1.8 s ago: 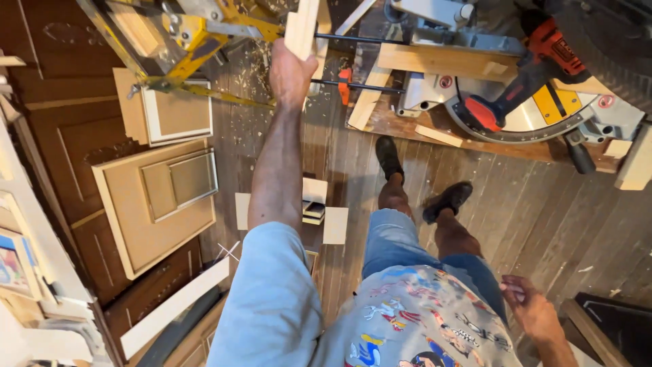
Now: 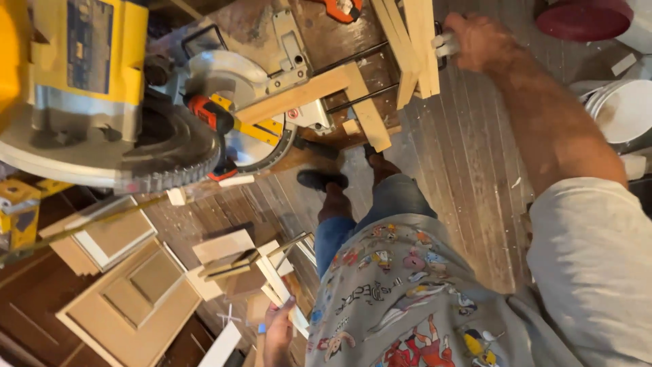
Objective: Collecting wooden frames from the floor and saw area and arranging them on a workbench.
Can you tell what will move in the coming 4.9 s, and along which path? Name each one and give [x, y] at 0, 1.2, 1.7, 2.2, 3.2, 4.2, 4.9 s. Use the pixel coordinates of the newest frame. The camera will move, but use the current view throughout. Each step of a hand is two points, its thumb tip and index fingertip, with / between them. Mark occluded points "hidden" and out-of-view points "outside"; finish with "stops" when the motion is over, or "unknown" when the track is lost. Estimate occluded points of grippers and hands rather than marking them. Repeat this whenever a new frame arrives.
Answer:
large wooden frame: [285, 277] [312, 284] [314, 280] [310, 275] [314, 272] [316, 276] [380, 222]
large wooden frame: [282, 283] [309, 289] [311, 285] [307, 281] [309, 276] [311, 281] [377, 225]
large wooden frame: [291, 275] [319, 278] [320, 275] [316, 271] [319, 267] [321, 273] [380, 225]
bunch of small wooden frames: [407, 51] [407, 51] [407, 51] [407, 51] [426, 58] [442, 77] [433, 73]
bunch of medium wooden frames: [423, 46] [423, 46] [423, 46] [423, 46] [457, 52] [464, 78] [459, 79]
medium wooden frame: hidden hidden hidden hidden [470, 53] [478, 77] [475, 81]
spray bottle: [442, 44] hidden hidden [339, 50] stops
left hand: [292, 297]/[289, 290] [322, 293]/[313, 295] [329, 291]/[320, 293] [321, 288]/[316, 285] [327, 287]/[317, 279] [317, 294]/[308, 288] [369, 278]/[362, 269]

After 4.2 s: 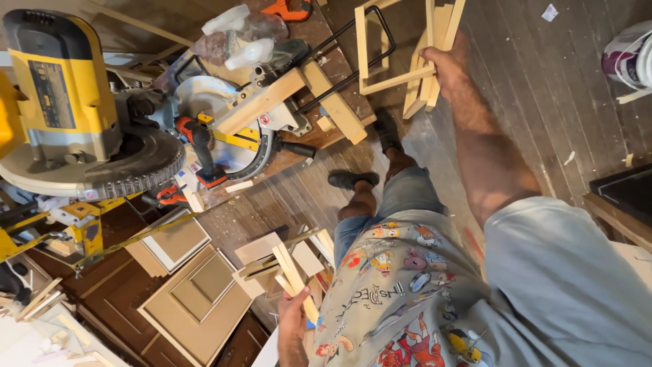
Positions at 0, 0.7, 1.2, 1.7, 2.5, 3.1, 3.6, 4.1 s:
large wooden frame: [302, 270] [339, 212] [392, 184] [399, 191] outside outside outside outside
large wooden frame: [300, 275] [339, 216] [395, 191] [399, 201] outside outside outside outside
large wooden frame: [310, 267] [345, 216] [400, 195] [401, 205] outside outside outside outside
bunch of small wooden frames: [420, 56] [414, 52] [408, 56] [455, 118] outside outside outside outside
bunch of medium wooden frames: [438, 53] [436, 54] [431, 61] [477, 132] outside outside outside outside
medium wooden frame: [446, 49] [448, 53] [442, 59] [483, 137] outside outside outside outside
left hand: [310, 288]/[303, 282] [338, 269]/[336, 261] [380, 232]/[379, 229] [370, 249]/[366, 245] outside outside outside outside
right hand: [422, 54]/[448, 28] [407, 64]/[450, 31] [401, 76]/[439, 46] [455, 141]/[494, 122] outside outside outside outside

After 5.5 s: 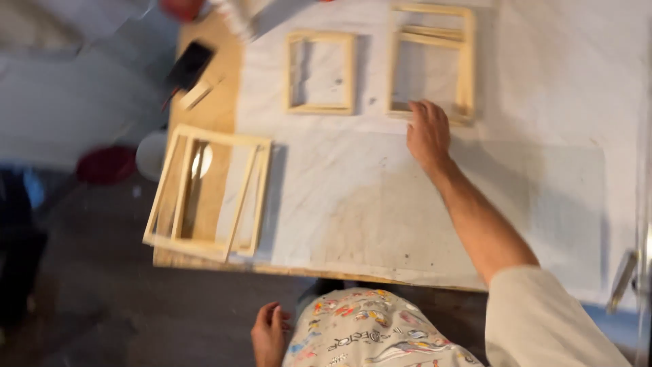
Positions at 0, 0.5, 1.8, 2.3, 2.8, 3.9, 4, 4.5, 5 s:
long narrow wooden frame: hidden hidden outside outside outside [576, 241] [596, 248] [628, 218] outside
left hand: [278, 310]/[279, 306] outside unknown
right hand: [406, 129]/[405, 111] [259, 345]/[250, 341] outside outside [171, 356]/[177, 344] [563, 261]/[558, 264] [581, 270]/[575, 270] [603, 266]/[591, 271] [605, 270]/[599, 274]

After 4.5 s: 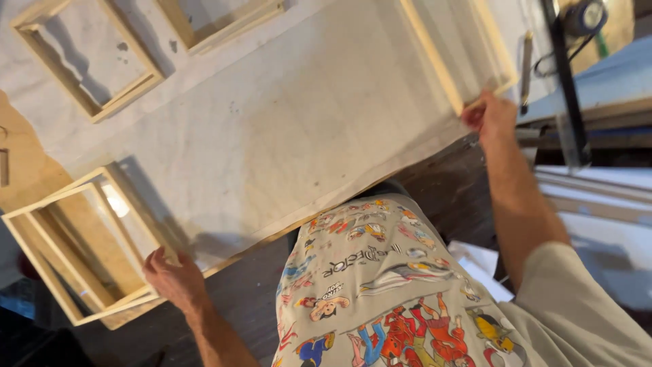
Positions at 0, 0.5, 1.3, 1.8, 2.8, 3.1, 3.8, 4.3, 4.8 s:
large wooden frame: [84, 251] [96, 249] [218, 139] [281, 120] [306, 99] [311, 98] [350, 75] [355, 71] [353, 66]
large wooden frame: [105, 236] [110, 237] [120, 177] [150, 179] [168, 190] [173, 206] [221, 152] [231, 140] [230, 133]
long narrow wooden frame: [458, 41] [463, 40] [443, 59] stops
left hand: [178, 257]/[163, 249] [171, 257]/[152, 254] [224, 216]/[234, 197] [286, 189]/[290, 180] [214, 201]/[214, 194] [227, 231]/[227, 224] [233, 188]/[240, 182] [243, 175]/[246, 165] [209, 178]/[188, 178]
right hand: [481, 88]/[474, 100] [478, 96]/[477, 101] [392, 129]/[397, 133] [369, 115]/[365, 104] [368, 80]/[376, 79] [377, 78]/[384, 81] [416, 55]/[417, 41] [421, 52]/[422, 38] [422, 51]/[428, 34]

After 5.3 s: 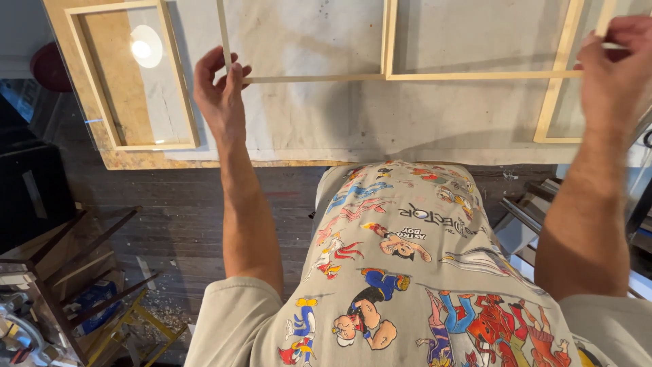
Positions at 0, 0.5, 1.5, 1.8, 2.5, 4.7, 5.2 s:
large wooden frame: [499, 20] [454, 42] [492, 22] [465, 25] [460, 25] [426, 29] [426, 29]
large wooden frame: [304, 22] [404, 35] [292, 26] [297, 32] [300, 40] [375, 32] [375, 32]
large wooden frame: [132, 75] [132, 75] [132, 75] [132, 75] [132, 75] [144, 96] [20, 159]
left hand: [238, 64]/[224, 49] [419, 79]/[388, 25] [233, 79]/[213, 57] [241, 83]/[225, 67] [241, 82]/[226, 72] [191, 118]/[187, 109] [110, 184]/[103, 178]
right hand: [594, 37]/[610, 24] [452, 21]/[478, 16] [571, 57]/[595, 22] [538, 63]/[549, 39] [538, 65]/[548, 48] unknown

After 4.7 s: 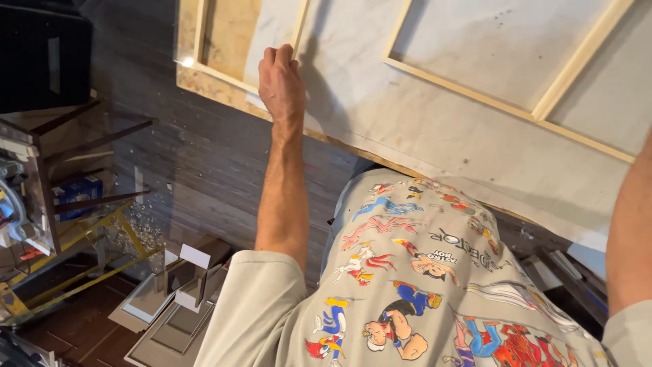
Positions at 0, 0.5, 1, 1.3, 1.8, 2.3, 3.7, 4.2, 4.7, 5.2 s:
large wooden frame: [253, 20] [115, 40] [71, 2] outside outside outside outside outside outside [101, 55]
medium wooden frame: hidden [350, 12] outside outside outside outside outside stops
long narrow wooden frame: outside outside outside outside outside outside outside outside outside [392, 94]
left hand: [289, 64]/[290, 54] [194, 104]/[192, 96] [142, 74]/[136, 64] [107, 33]/[102, 20] [115, 19]/[108, 6] [115, 20]/[106, 7] [253, 2]/[260, 7] [315, 48]/[324, 47] [349, 48]/[351, 47] [158, 89]/[154, 83]

